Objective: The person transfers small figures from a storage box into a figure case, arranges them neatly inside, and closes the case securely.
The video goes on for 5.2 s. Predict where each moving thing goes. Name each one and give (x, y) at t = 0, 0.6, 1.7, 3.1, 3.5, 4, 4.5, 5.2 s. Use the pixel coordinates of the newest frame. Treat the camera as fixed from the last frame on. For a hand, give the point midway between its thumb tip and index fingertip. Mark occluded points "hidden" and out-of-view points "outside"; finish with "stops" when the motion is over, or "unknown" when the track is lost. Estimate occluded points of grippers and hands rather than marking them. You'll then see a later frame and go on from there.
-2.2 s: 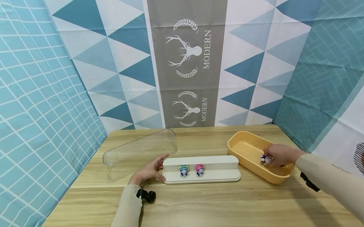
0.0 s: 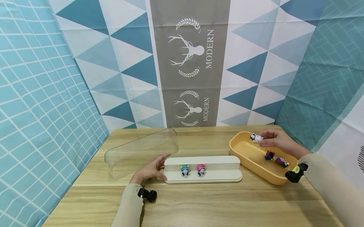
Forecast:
small figure with white hat: (257, 138) (252, 130) (236, 130) (215, 163) (213, 168) (212, 171) stops
right hand: (257, 140) (251, 131) (238, 130) (214, 163) (211, 169) (210, 172) stops

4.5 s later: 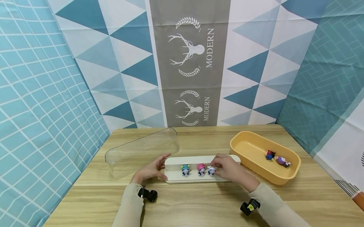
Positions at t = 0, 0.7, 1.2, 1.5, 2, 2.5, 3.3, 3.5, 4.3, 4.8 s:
right hand: (211, 171) (209, 170) (211, 170) (213, 168) (219, 162) (236, 152) (255, 148) (260, 149) (270, 155) (270, 158)

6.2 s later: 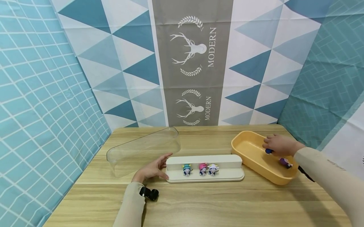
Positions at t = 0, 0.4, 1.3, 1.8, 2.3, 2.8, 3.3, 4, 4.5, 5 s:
small figure with black and red hat: (270, 150) (262, 137) (251, 125) (242, 131) (237, 137) (234, 144) (229, 149) (229, 154) (228, 159) (227, 164)
right hand: (268, 152) (260, 141) (249, 126) (241, 128) (236, 135) (230, 141) (228, 146) (230, 153) (230, 160) (228, 167)

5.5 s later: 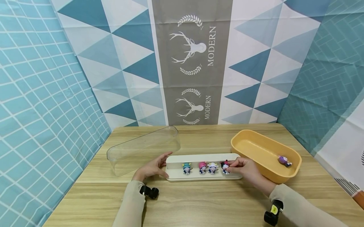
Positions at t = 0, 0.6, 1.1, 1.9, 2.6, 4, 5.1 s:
right hand: (226, 170) (224, 172) (224, 173) (223, 173) (227, 167) (251, 148) (278, 159)

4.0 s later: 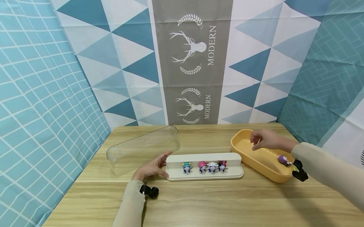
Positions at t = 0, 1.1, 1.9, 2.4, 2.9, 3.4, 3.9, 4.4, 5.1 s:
small figure with purple hat: (284, 161) (284, 161) (284, 163) (284, 163) (282, 156) (279, 145) (271, 140) (264, 135) (262, 131)
right hand: (251, 148) (278, 159) (281, 161) (280, 162) (281, 160) (277, 151) (267, 144) (261, 138) (259, 132)

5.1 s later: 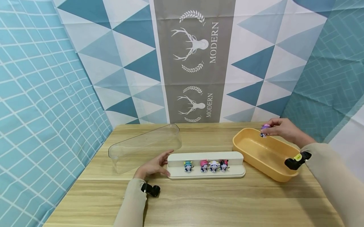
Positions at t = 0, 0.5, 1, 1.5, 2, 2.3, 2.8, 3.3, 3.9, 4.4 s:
small figure with purple hat: (265, 130) (261, 130) (256, 133) (251, 139) (244, 148) (240, 154) (236, 159) (234, 163) (234, 164) (232, 165)
right hand: (261, 131) (258, 129) (252, 131) (247, 137) (239, 149) (236, 154) (232, 160) (229, 164) (228, 167) (227, 168)

